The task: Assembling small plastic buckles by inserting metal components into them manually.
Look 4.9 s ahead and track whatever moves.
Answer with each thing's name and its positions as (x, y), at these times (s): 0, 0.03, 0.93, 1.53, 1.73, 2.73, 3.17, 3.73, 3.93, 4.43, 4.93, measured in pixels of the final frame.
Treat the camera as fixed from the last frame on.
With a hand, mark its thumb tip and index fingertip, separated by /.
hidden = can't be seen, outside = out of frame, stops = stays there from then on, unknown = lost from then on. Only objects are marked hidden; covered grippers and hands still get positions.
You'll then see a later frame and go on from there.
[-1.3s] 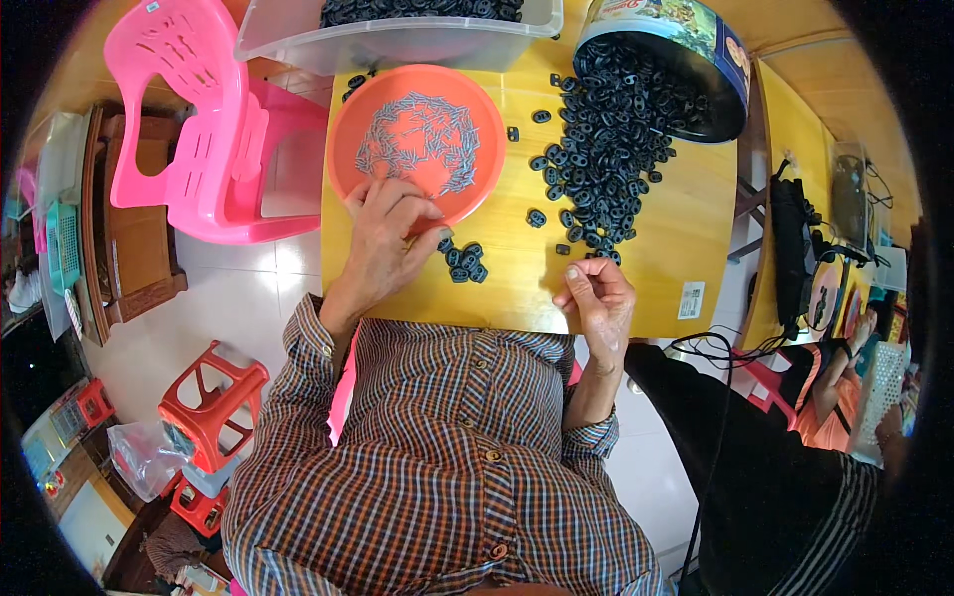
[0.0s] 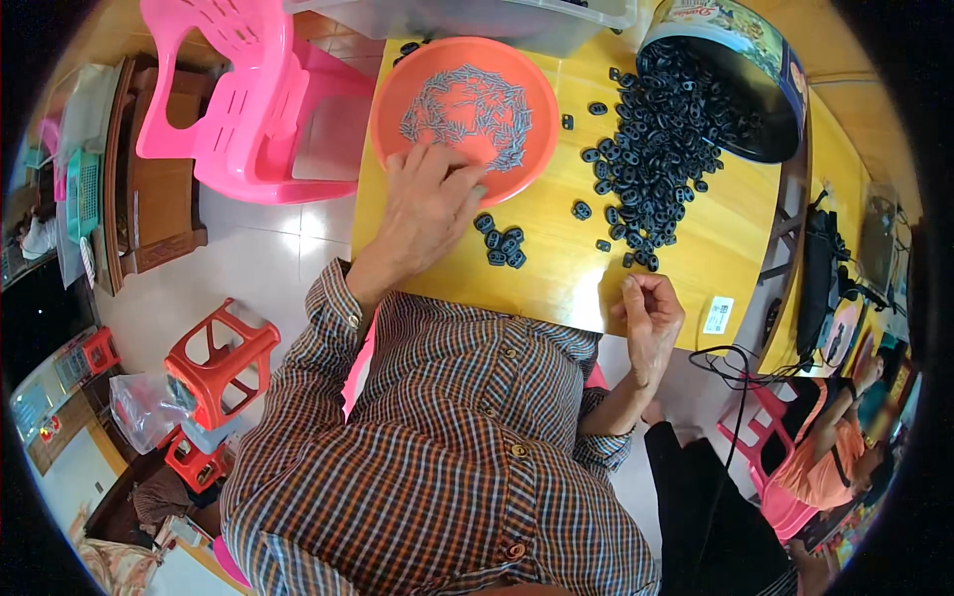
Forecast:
left hand: (471, 195)/(478, 176) (474, 196)/(480, 175) (487, 206)/(491, 194) (503, 209)/(510, 197) (528, 232)/(538, 220) (567, 237)/(580, 228) (584, 242)/(593, 224) (589, 247)/(598, 229) stops
right hand: (632, 282)/(631, 283) (632, 281)/(631, 283) (630, 279)/(628, 282) (628, 283)/(631, 284) (622, 275)/(627, 275) (610, 259)/(606, 258) (621, 259)/(608, 256) (620, 263)/(610, 263) stops

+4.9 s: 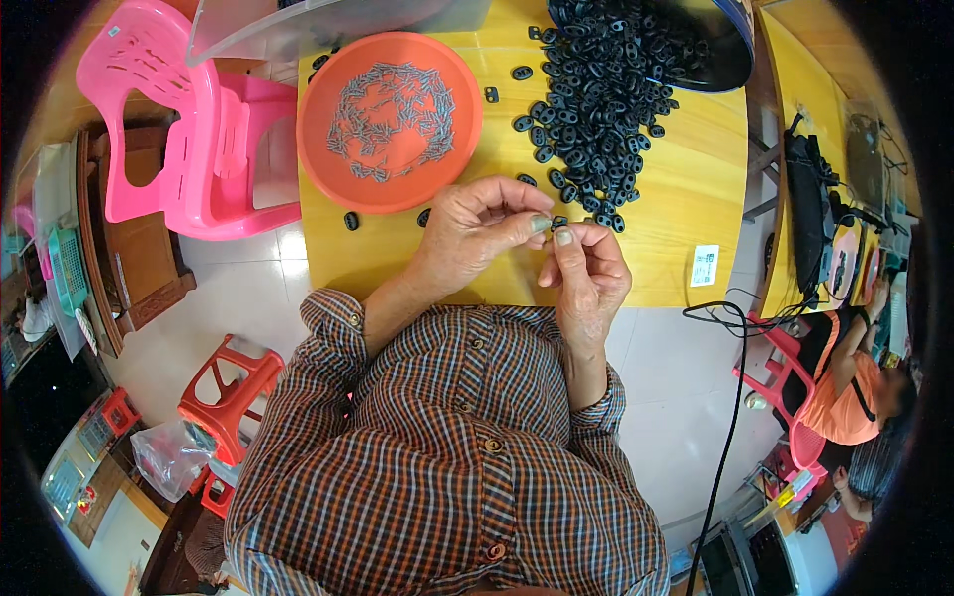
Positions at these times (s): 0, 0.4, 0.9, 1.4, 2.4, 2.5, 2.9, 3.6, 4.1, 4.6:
small black plastic buckle piece: (559, 222) (558, 225) (562, 219) (557, 220) (557, 222) (560, 224) (658, 230) (653, 229) (647, 225) (632, 220)
small metal pin: (552, 222) (553, 225) (556, 217) (553, 218) (554, 222) (556, 223) (656, 233) (651, 230) (645, 226) hidden
left hand: (537, 222)/(542, 204) (536, 224)/(542, 203) (538, 218)/(550, 202) (539, 216)/(542, 212) (539, 218)/(544, 218) (543, 221)/(545, 221) (550, 221)/(550, 214) (559, 243)/(560, 228) (571, 207)/(572, 188) (562, 203)/(568, 190)
right hand: (566, 234)/(561, 234) (562, 237)/(562, 242) (570, 231)/(563, 235) (566, 230)/(562, 231) (568, 231)/(562, 236) (569, 232)/(563, 237) (662, 238)/(651, 243) (662, 237)/(651, 243) (655, 233)/(645, 239) (642, 226)/(632, 235)

